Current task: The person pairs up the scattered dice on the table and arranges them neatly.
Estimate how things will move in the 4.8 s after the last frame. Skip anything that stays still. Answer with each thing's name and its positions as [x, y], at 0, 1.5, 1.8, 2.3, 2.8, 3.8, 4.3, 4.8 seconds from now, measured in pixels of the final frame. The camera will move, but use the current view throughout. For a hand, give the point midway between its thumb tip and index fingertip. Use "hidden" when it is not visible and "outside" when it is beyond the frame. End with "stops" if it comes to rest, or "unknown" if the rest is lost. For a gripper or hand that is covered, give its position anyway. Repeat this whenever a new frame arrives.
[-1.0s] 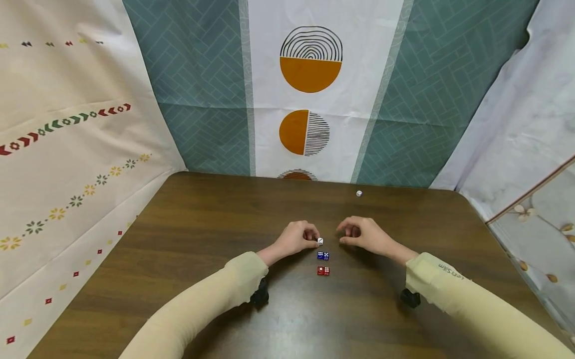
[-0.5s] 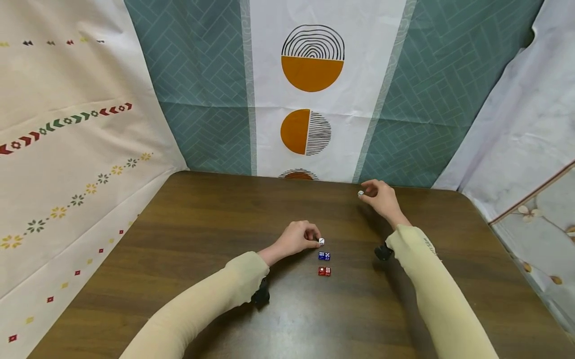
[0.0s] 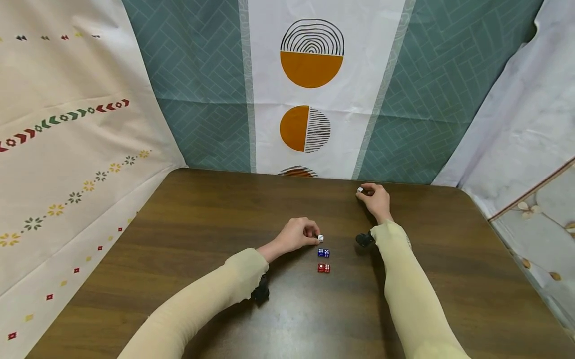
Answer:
white die: [359, 189] [351, 204] [346, 211] [337, 222] [329, 234] stops
right hand: [359, 189] [348, 206] [343, 214] [334, 225] [326, 238] stops

